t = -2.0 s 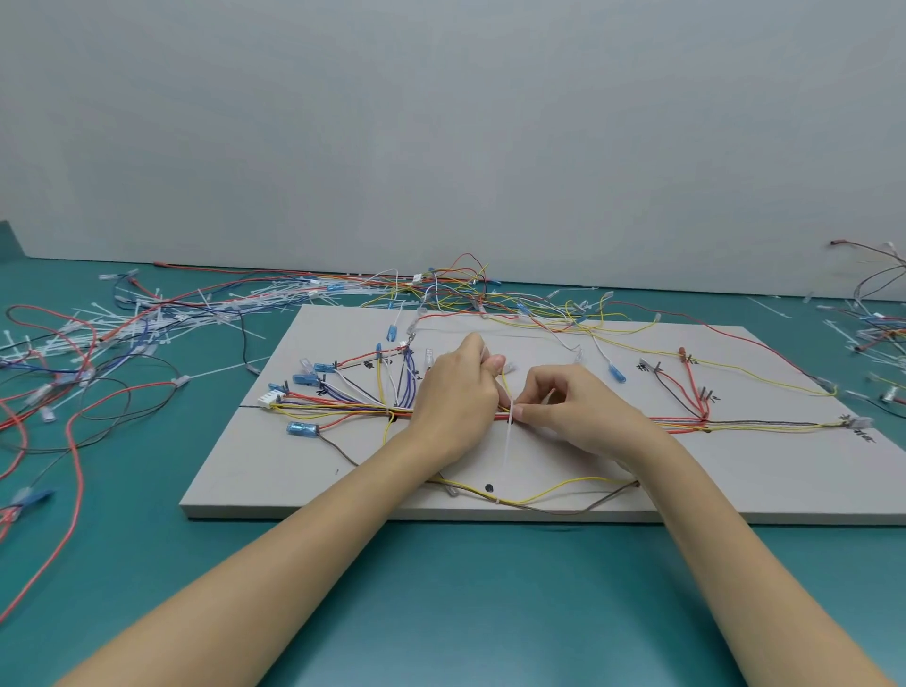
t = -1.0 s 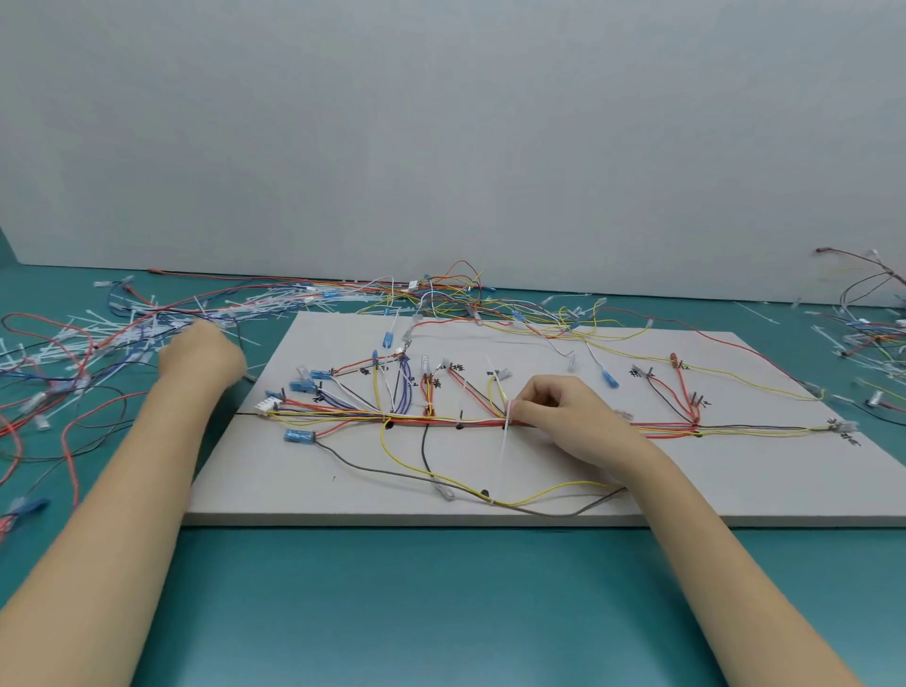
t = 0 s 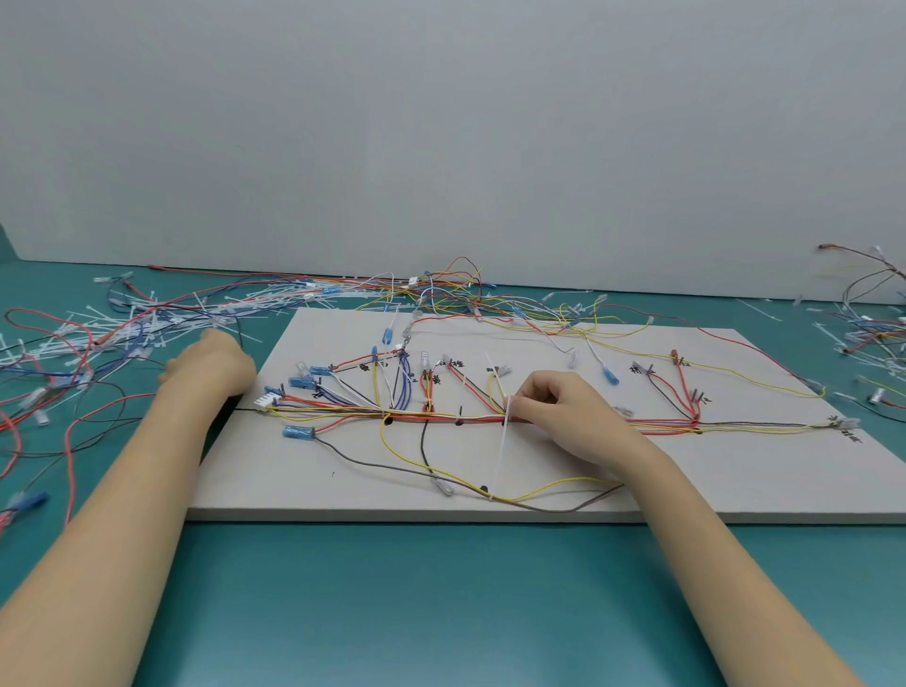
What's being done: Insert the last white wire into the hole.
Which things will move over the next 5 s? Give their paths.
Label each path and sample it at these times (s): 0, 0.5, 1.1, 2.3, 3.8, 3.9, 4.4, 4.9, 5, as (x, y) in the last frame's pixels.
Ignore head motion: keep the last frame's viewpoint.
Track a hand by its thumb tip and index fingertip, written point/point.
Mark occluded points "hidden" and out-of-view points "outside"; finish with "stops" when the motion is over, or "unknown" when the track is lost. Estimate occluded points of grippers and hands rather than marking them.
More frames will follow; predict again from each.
white wiring board: (546, 414) (546, 414) (546, 414) (544, 414) (443, 417) stops
white cable tie: hidden hidden (186, 304) hidden (497, 334) (499, 343) (500, 350) (517, 362) (516, 364)
left hand: (230, 367)/(205, 356) (225, 372)/(210, 360) (210, 337)/(188, 318) (514, 396)/(524, 408) (474, 322)/(494, 328) (476, 330)/(497, 330) (469, 347)/(476, 342) (490, 380)/(500, 378) (491, 384)/(500, 383)
right hand: (505, 395)/(515, 412) (503, 396)/(513, 413) (546, 367)/(546, 382) (553, 381)/(554, 386) (515, 350)/(503, 361) (505, 350)/(489, 368) (523, 353)/(519, 361) (550, 327)/(538, 334) (547, 331)/(534, 341)

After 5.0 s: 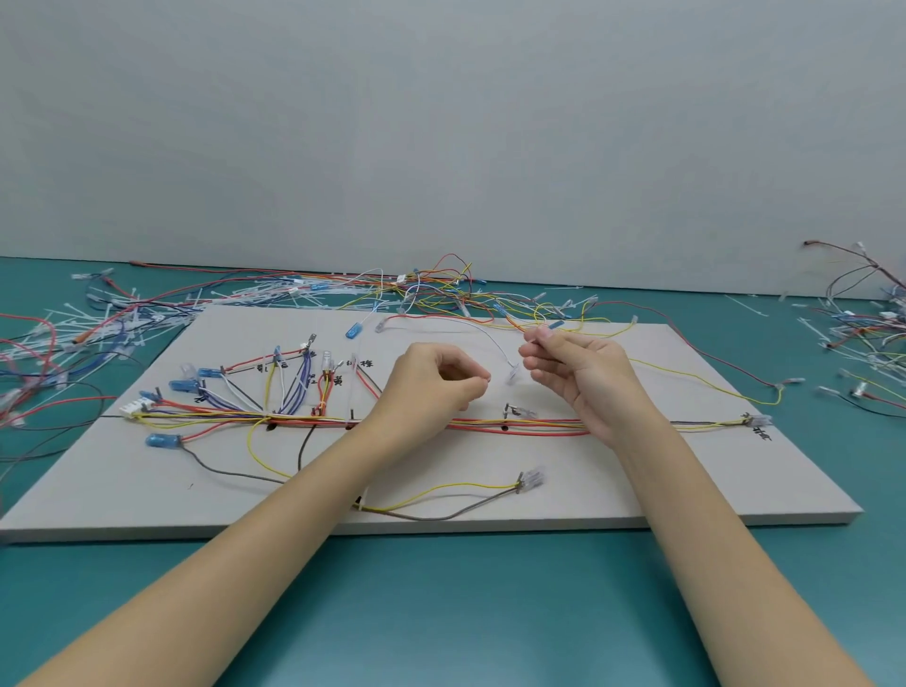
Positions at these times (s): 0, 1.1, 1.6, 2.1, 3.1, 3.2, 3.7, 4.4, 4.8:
white cable tie: (507, 361) (499, 395) (504, 390) (487, 400) (494, 408) stops
left hand: (481, 381)/(491, 380) (475, 416)/(469, 415) (471, 414)/(460, 402) (476, 414)/(490, 407) (505, 461)/(497, 435) (505, 457)/(498, 435) (503, 428)/(498, 430) (503, 399)/(498, 424) (503, 400)/(497, 427)
right hand: (538, 328)/(524, 338) (525, 347)/(515, 360) (539, 336)/(531, 350) (492, 380)/(488, 394) (491, 380)/(489, 394) (491, 380)/(489, 395) (489, 376)/(490, 393) (496, 377)/(494, 390) (493, 383)/(494, 396)

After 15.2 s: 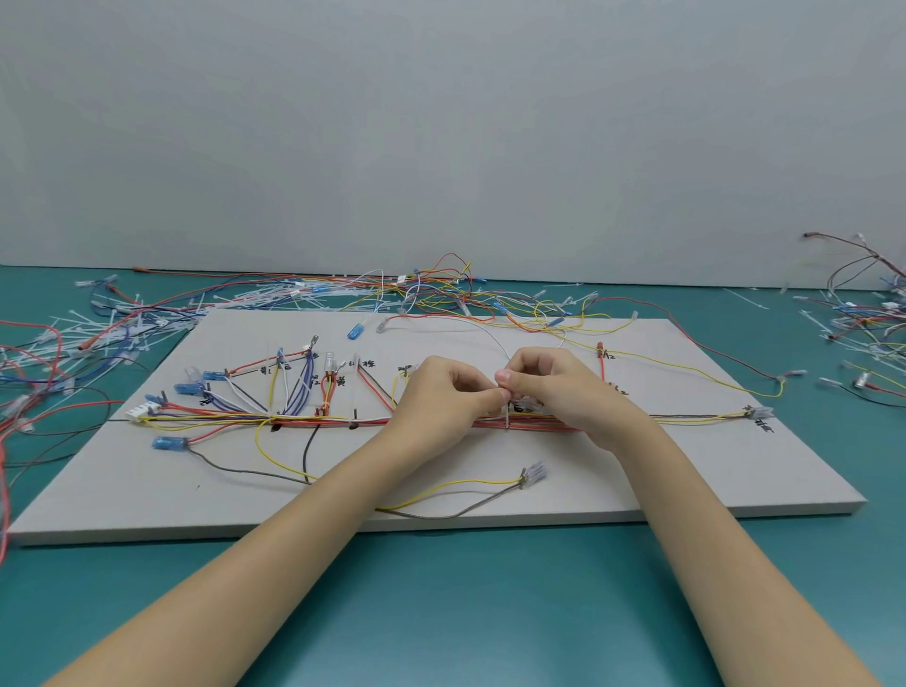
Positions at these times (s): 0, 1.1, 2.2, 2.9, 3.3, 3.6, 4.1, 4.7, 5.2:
left hand: (508, 388)/(507, 403) (505, 388)/(506, 403) (507, 396)/(501, 408) (505, 404)/(502, 415) (507, 408)/(505, 417) (505, 409)/(503, 415) (406, 289)/(408, 288) (348, 314)/(329, 319) (335, 306)/(324, 324)

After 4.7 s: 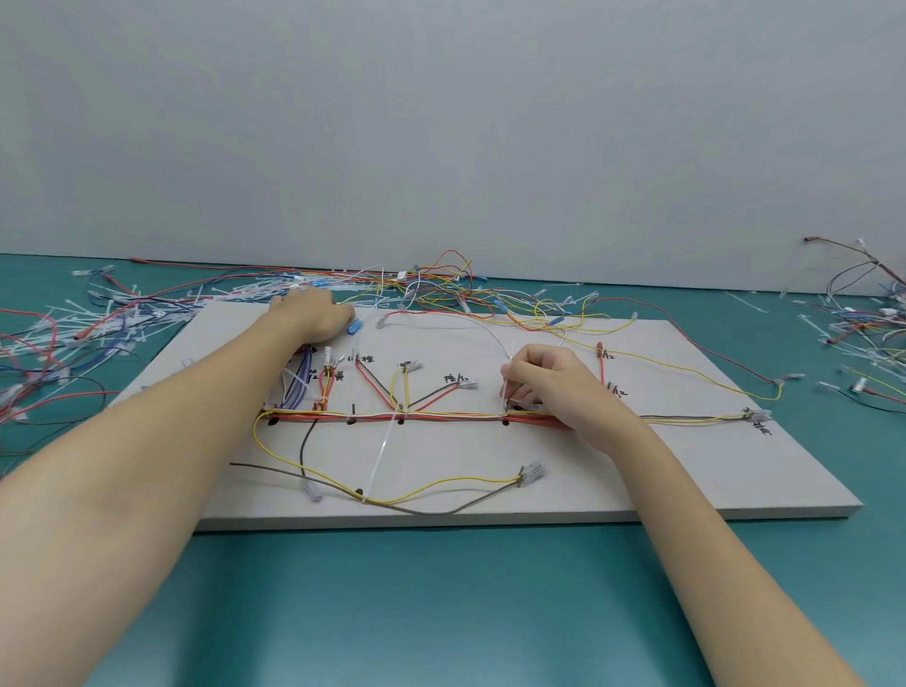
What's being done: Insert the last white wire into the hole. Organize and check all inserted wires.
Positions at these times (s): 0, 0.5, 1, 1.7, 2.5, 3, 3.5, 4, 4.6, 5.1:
white cable tie: hidden hidden hidden hidden hidden (312, 286) (368, 208) (513, 344) (521, 374) (510, 392)
left hand: (347, 309)/(327, 313) (334, 301)/(323, 319) (331, 293)/(343, 287) (330, 301)/(313, 304) (337, 298)/(314, 310) (296, 290)/(311, 292) (372, 225)/(374, 214) (516, 357)/(505, 341) (517, 401)/(496, 409) (515, 418)/(498, 415)
right hand: (500, 365)/(508, 379) (501, 364)/(508, 380) (498, 365)/(505, 381) (499, 363)/(503, 381) (499, 363)/(503, 381) (498, 363)/(502, 381) (516, 340)/(512, 355) (518, 320)/(507, 335) (535, 329)/(526, 339) (506, 369)/(514, 386)

